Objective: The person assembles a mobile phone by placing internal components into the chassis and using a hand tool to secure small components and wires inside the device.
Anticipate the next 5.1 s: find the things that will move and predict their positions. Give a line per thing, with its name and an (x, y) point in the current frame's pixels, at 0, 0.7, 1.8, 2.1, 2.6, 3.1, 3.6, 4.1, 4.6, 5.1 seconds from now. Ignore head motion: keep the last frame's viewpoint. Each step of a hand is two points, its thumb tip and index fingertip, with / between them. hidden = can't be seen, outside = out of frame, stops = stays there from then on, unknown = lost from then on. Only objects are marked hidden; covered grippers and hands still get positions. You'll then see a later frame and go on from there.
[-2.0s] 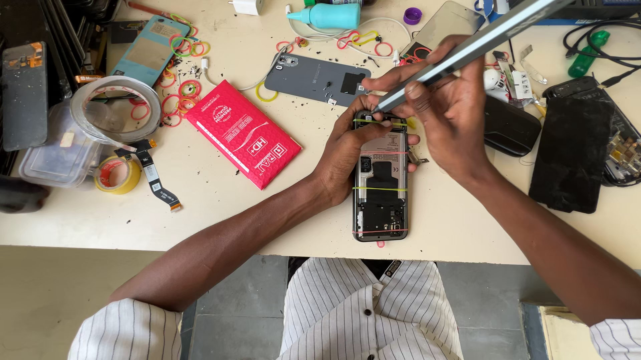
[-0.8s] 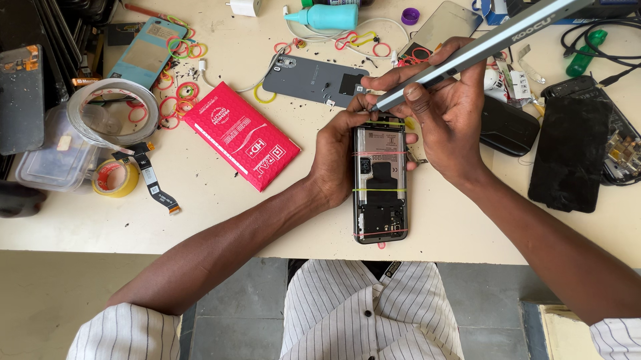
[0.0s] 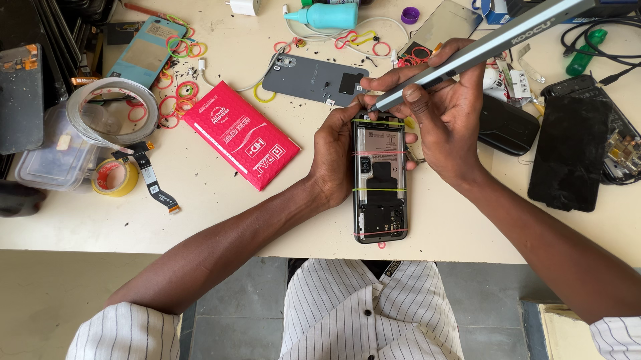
gray electric screwdriver: (469, 57) (473, 54) (473, 56) (472, 57) (408, 23) (341, 64) (328, 63) (389, 50) (399, 110) (395, 120)
left hand: (353, 103)/(380, 111) (358, 99)/(380, 115) (357, 99)/(388, 112) (357, 101)/(387, 115) (379, 110)/(414, 120) (381, 114)/(411, 127) (375, 109)/(412, 121) (371, 106)/(407, 119) (371, 105)/(418, 122) (377, 116)/(416, 127)
right hand: (411, 86)/(431, 64) (409, 85)/(430, 70) (406, 88)/(427, 74) (405, 90)/(427, 75) (397, 55)/(392, 44) (348, 92)/(357, 83) (335, 97)/(346, 51) (390, 81)/(398, 82) (391, 140)/(394, 128) (394, 139)/(396, 120)

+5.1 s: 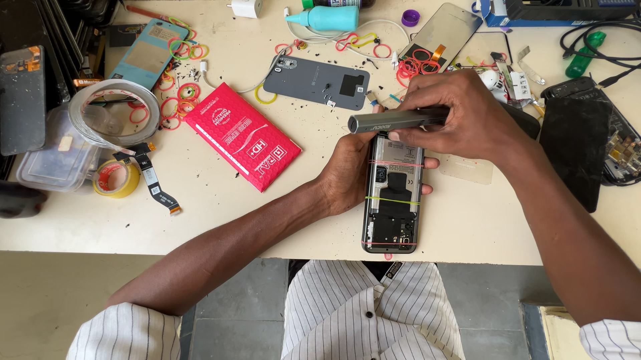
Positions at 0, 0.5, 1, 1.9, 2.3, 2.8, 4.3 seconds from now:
gray electric screwdriver: (399, 120) (402, 85) (460, 58) (460, 62) (451, 68) (444, 75) (450, 67)
left hand: (380, 117)/(420, 127) (392, 129)/(409, 117) (401, 134)/(398, 122) (404, 141)/(394, 117) (400, 139)/(400, 121) stops
right hand: (397, 140)/(400, 120) (414, 128)/(398, 104) (425, 86)/(451, 61) (415, 103)/(434, 70) (399, 113)/(415, 86) (397, 119)/(410, 91) (402, 115)/(415, 90)

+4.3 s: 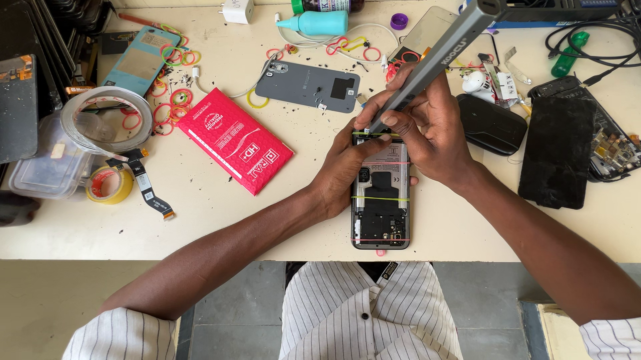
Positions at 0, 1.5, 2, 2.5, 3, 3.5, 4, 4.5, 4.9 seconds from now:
gray electric screwdriver: (431, 68) (306, 76) (343, 63) (397, 88) (390, 109) (387, 120) (388, 107) (387, 90) (386, 96)
left hand: (387, 140)/(387, 121) (384, 149)/(388, 125) (381, 148)/(385, 122) (388, 164)/(389, 121) (390, 161)/(388, 122) (386, 159)/(401, 131) (387, 163)/(387, 122) stops
right hand: (387, 115)/(399, 91) (322, 98)/(329, 75) (347, 82)/(359, 81) (390, 115)/(389, 106) (385, 131)/(384, 118) (401, 131)/(389, 114) (382, 134)/(380, 118) (381, 130)/(382, 123) (382, 134)/(378, 123)

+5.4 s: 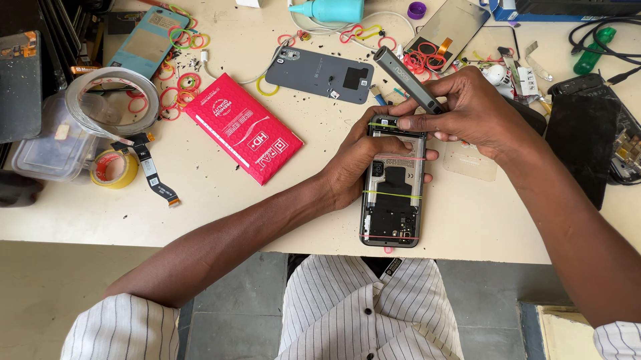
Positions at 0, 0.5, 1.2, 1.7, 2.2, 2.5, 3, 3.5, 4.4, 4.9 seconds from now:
gray electric screwdriver: (411, 83) (413, 91) (394, 99) (414, 81) (413, 94) (414, 98) (413, 85) (427, 80) (511, 50) (493, 69)
left hand: (407, 148)/(406, 113) (405, 153)/(405, 113) (403, 152)/(403, 114) (404, 156)/(404, 112) (408, 156)/(407, 111) (410, 157)/(408, 111) (407, 154)/(410, 112) (406, 141)/(406, 106) (405, 118)/(407, 115) (409, 131)/(410, 111)
right hand: (403, 130)/(396, 112) (404, 127)/(401, 110) (400, 120)/(413, 106) (405, 119)/(404, 110) (405, 121)/(402, 113) (404, 124)/(403, 115) (401, 124)/(406, 111) (424, 110)/(407, 80) (448, 83)/(466, 66) (429, 101)/(448, 84)

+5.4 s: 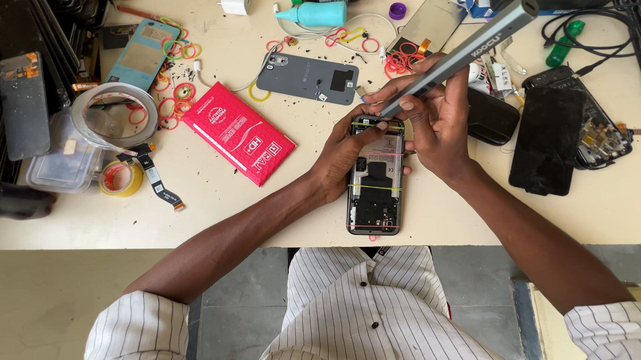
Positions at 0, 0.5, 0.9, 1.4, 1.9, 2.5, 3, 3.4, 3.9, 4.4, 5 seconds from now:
open phone chassis with rubber bands: (376, 175) (375, 175) (376, 175) (374, 175) (375, 180) (376, 179) (374, 178) (374, 178) (373, 176) (375, 177) (360, 169)
gray electric screwdriver: (456, 60) (455, 59) (455, 59) (451, 54) (350, 79) (312, 101) (372, 82) (403, 103) (413, 111) (407, 120) (453, 57)
left hand: (385, 128)/(389, 111) (386, 127)/(389, 115) (386, 127)/(388, 114) (387, 126)/(388, 114) (392, 144)/(403, 123) (387, 153)/(400, 119) (387, 152)/(394, 114) (389, 150)/(396, 114) (386, 146)/(388, 112) (390, 150)/(392, 109) (342, 89)/(377, 108)
right hand: (407, 96)/(421, 75) (406, 93)/(420, 73) (405, 94)/(419, 77) (402, 87)/(416, 61) (348, 104)/(344, 90) (332, 115)/(328, 105) (374, 104)/(380, 95) (401, 123)/(403, 107) (410, 132)/(414, 114) (418, 133)/(413, 116) (439, 65)/(454, 42)

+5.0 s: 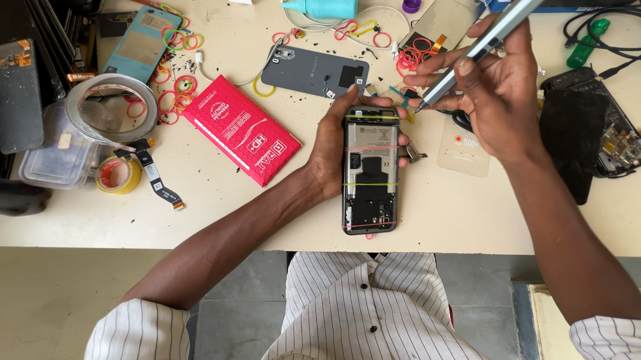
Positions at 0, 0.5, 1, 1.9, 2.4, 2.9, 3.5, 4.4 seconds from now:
gray electric screwdriver: (477, 52) (483, 55) (488, 56) (480, 60) (479, 60) (481, 60) (350, 59) (316, 58)
left hand: (353, 85)/(390, 106) (353, 84)/(391, 107) (353, 85)/(389, 105) (353, 87)/(384, 107) (352, 87)/(386, 109) (352, 88)/(382, 109) (370, 97)/(408, 119) (362, 93)/(403, 115)
right hand: (461, 61)/(478, 36) (437, 85)/(458, 65) (426, 94)/(448, 75) (419, 96)/(440, 77) (417, 97)/(438, 78) (416, 97)/(437, 80) (356, 84)/(347, 76) (326, 77)/(336, 67)

